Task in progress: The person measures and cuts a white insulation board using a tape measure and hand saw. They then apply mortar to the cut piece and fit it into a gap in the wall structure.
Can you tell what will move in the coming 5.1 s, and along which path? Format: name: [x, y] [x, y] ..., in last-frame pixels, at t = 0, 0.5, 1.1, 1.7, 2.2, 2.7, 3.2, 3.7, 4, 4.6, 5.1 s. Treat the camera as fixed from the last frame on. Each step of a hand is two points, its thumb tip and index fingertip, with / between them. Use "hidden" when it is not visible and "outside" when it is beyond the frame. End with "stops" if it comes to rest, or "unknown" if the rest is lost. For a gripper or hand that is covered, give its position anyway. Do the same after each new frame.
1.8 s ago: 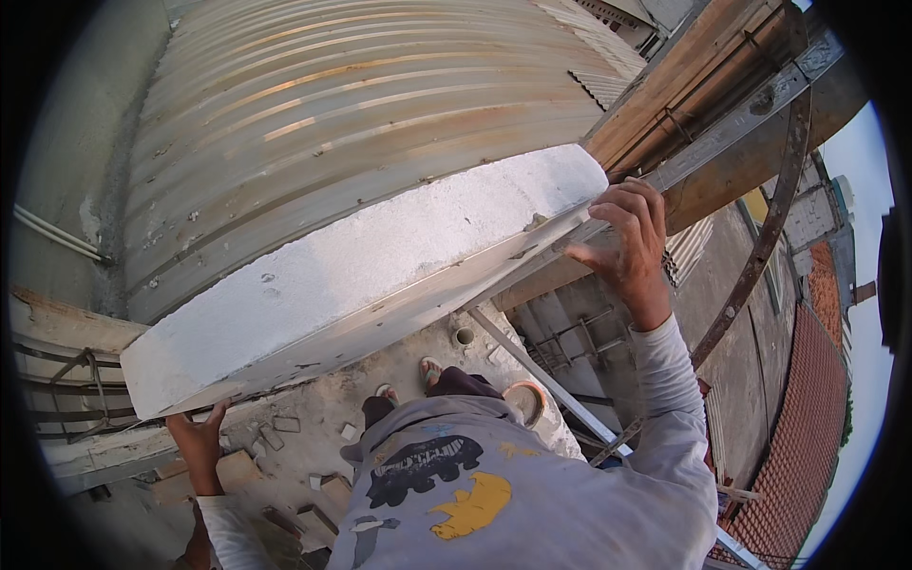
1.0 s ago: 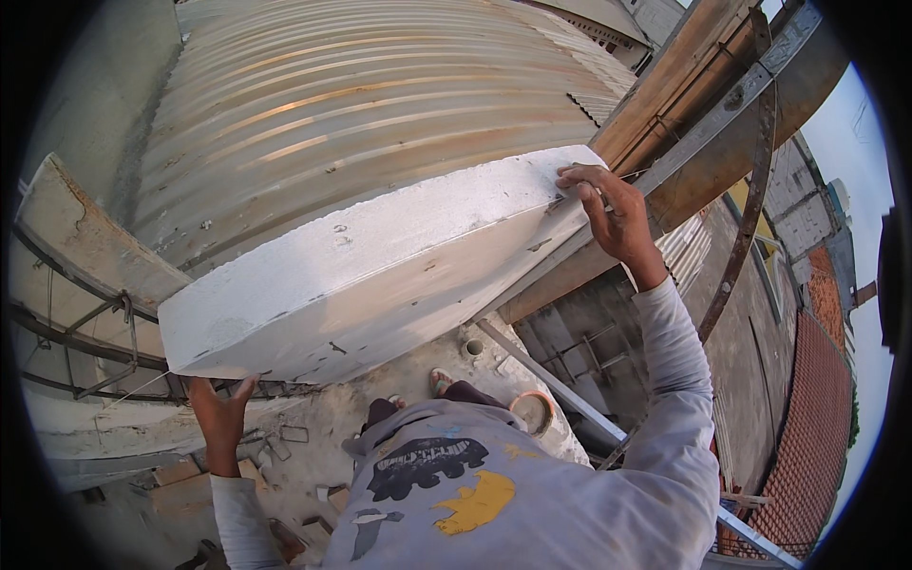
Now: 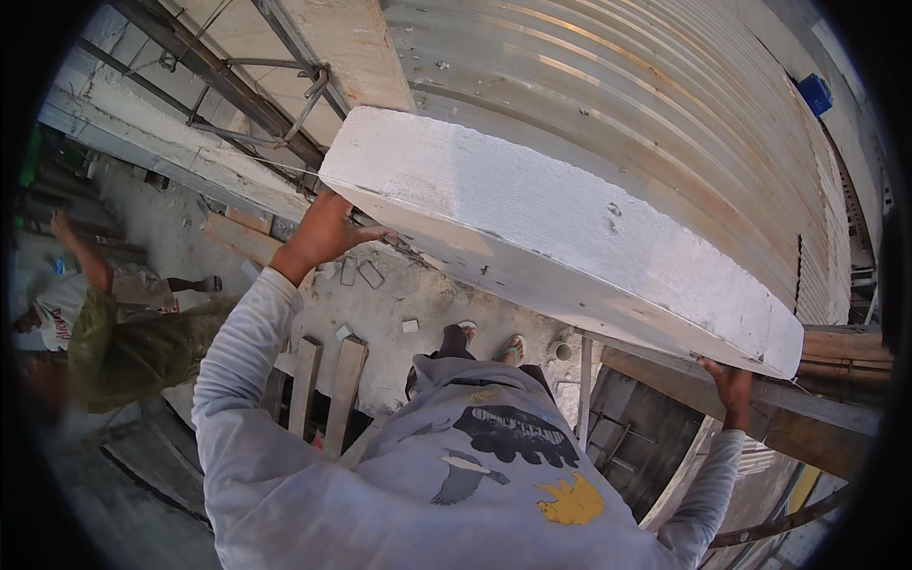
left hand: [388, 235]/[376, 187] [342, 233]/[340, 199] [332, 240]/[325, 196] [335, 243]/[341, 217] [389, 243]/[387, 193] [399, 237]/[391, 190] [393, 237]/[386, 195] [396, 236]/[385, 191] [398, 232]/[382, 189] [408, 228]/[389, 188] [377, 218]/[383, 186]
right hand: [704, 366]/[728, 341] [693, 370]/[718, 340] [697, 372]/[712, 346] [714, 383]/[726, 362] [709, 384]/[728, 358] [710, 373]/[727, 358] [711, 364]/[725, 349] [705, 364]/[724, 343] [700, 365]/[721, 340] [728, 430]/[735, 414] [753, 235]/[749, 266]

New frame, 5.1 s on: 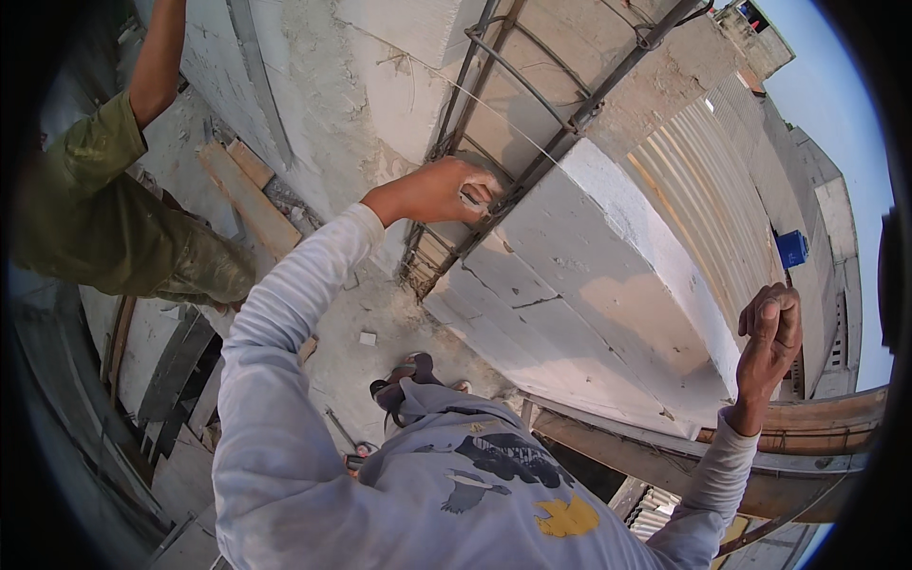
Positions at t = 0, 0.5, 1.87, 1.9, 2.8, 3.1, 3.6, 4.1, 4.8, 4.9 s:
left hand: [482, 219]/[494, 194] [499, 231]/[514, 189] [502, 238]/[515, 181] [502, 236]/[514, 179] [473, 218]/[476, 190] [464, 220]/[465, 190] [412, 222]/[417, 196] [377, 219]/[384, 195] [370, 214]/[378, 194] [368, 214]/[376, 194]
right hand: [767, 301]/[756, 322] [677, 426]/[700, 422] [682, 426]/[693, 416] [682, 427]/[691, 417] [663, 428]/[680, 418] [654, 430]/[685, 419] [649, 445]/[672, 425] [653, 451]/[674, 434] [661, 455]/[682, 442] [660, 453]/[679, 438]

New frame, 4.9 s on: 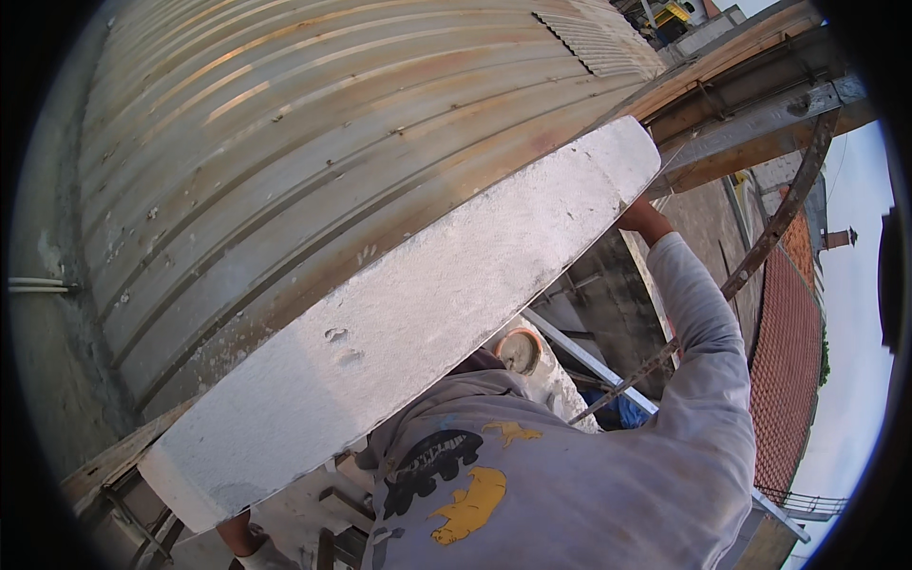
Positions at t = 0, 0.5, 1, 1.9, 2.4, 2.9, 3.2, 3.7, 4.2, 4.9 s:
left hand: [240, 481]/[221, 467] [243, 480]/[225, 465] [262, 428]/[226, 402] [254, 421]/[203, 418] [252, 425]/[202, 426] [288, 441]/[251, 450] [332, 428]/[306, 430] [376, 412]/[361, 411] [387, 409]/[374, 409] [391, 410]/[378, 412]
right hand: [586, 214]/[583, 177] [574, 209]/[567, 171] [511, 160]/[507, 117] [386, 231]/[365, 175] [404, 237]/[383, 183] [418, 237]/[398, 184] [426, 237]/[405, 185] [433, 237]/[412, 186] [442, 238]/[422, 186] [458, 234]/[439, 183]

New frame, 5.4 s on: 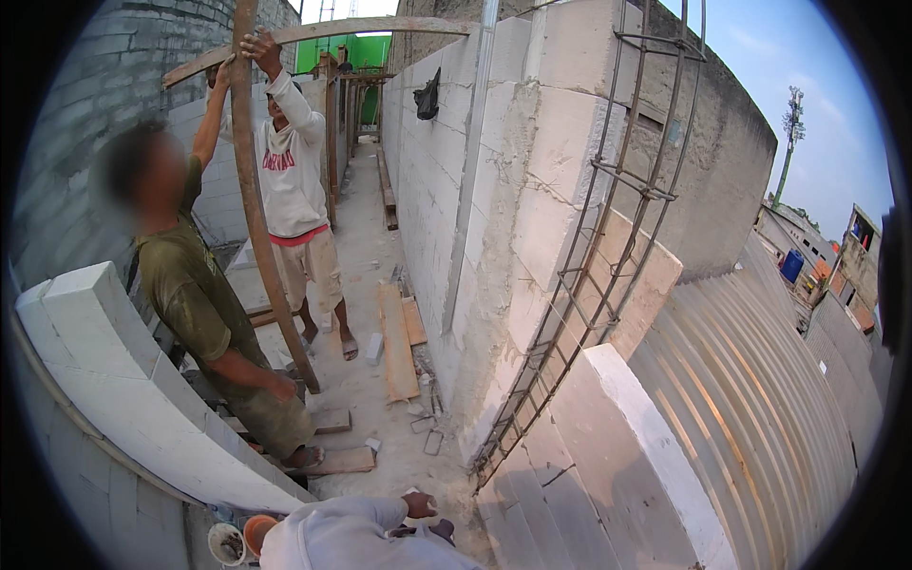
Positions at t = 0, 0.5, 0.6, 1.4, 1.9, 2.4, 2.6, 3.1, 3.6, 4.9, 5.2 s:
tape measure with yellow blade: hidden hidden hidden hidden hidden hidden [335, 561] [335, 561] [336, 553] [555, 547] [575, 532]
left hand: [436, 516]/[433, 506] [433, 518]/[430, 509] [430, 516]/[426, 507] [588, 424]/[609, 407] [593, 389]/[606, 385] [575, 434]/[586, 437] [531, 527]/[537, 533] [453, 506]/[467, 518] [451, 531]/[472, 551] [538, 524]/[565, 528] [565, 492]/[567, 486]
right hand: [627, 568]/[663, 549] outside outside [763, 432]/[753, 473] [705, 412]/[696, 447] outside outside [353, 548]/[344, 550] [342, 554]/[326, 547] outside outside

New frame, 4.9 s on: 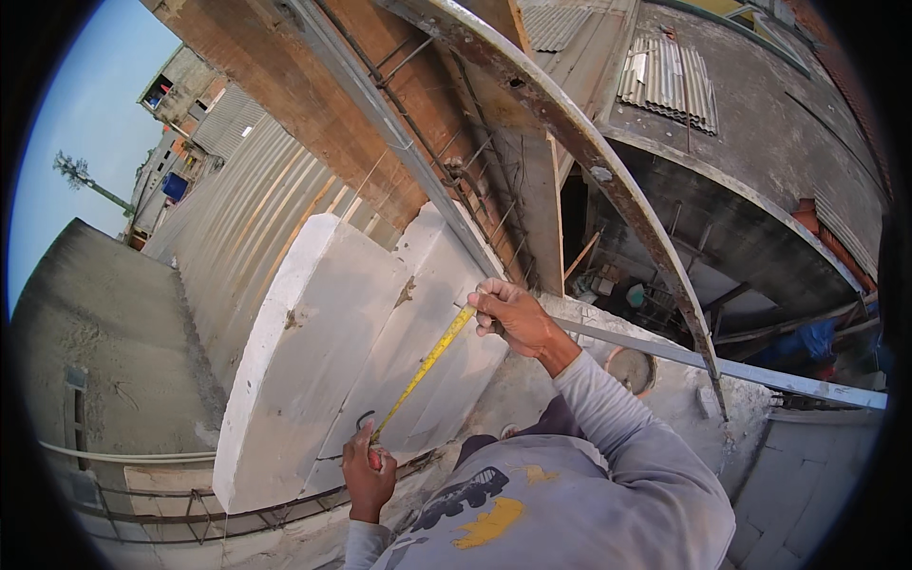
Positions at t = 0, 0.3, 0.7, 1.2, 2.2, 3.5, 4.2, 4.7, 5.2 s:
tape measure with yellow blade: [373, 457] [341, 462] [346, 422] [349, 402] [346, 403] [346, 405] [346, 408] [427, 434] [457, 424]
left hand: [387, 453]/[374, 429] [342, 456]/[338, 454] [348, 416]/[343, 417] [351, 398]/[346, 397] [351, 396]/[343, 396] [347, 395]/[340, 394] [350, 398]/[344, 400] [424, 427]/[429, 429] [462, 419]/[467, 421]
right hand: [470, 301]/[475, 303] [417, 254]/[409, 264] [403, 261]/[397, 272] [415, 240]/[412, 254] [423, 240]/[419, 250] [422, 239]/[419, 251] [420, 242]/[417, 252] [422, 291]/[420, 299] [496, 390]/[497, 385]

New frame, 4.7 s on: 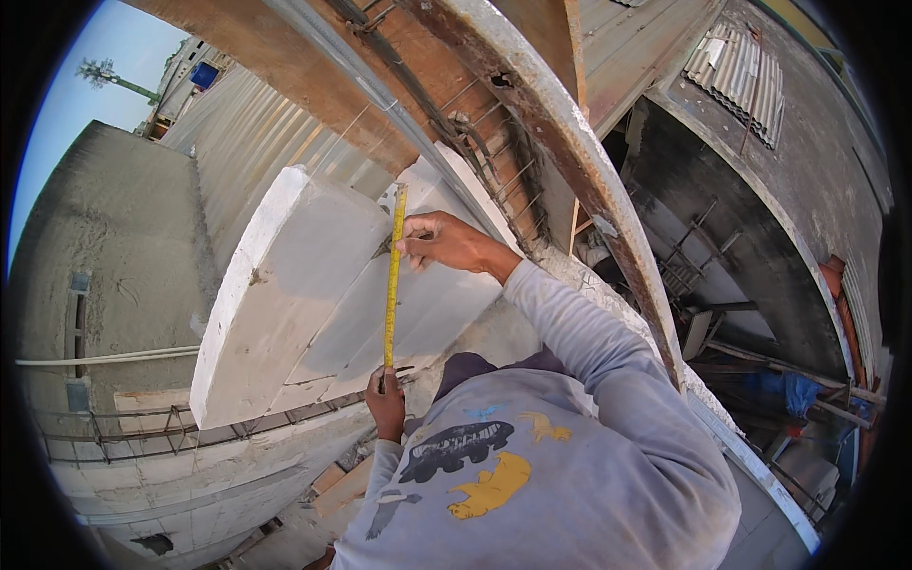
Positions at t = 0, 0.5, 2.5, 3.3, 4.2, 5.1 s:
tape measure with yellow blade: [386, 382] [421, 371] [547, 353] [547, 353] [547, 353] hidden
small white block: hidden [600, 456] [612, 433] [613, 417] [593, 416] [589, 414]
left hand: [389, 369]/[394, 370] [429, 365]/[434, 367] [564, 379]/[568, 361] [589, 402]/[588, 388] [568, 416]/[577, 396] [566, 394]/[585, 381]
right hand: [401, 246]/[399, 252] [463, 350]/[467, 344] [635, 439]/[640, 452] [615, 425]/[618, 429] [604, 423]/[601, 409] [579, 439]/[578, 446]

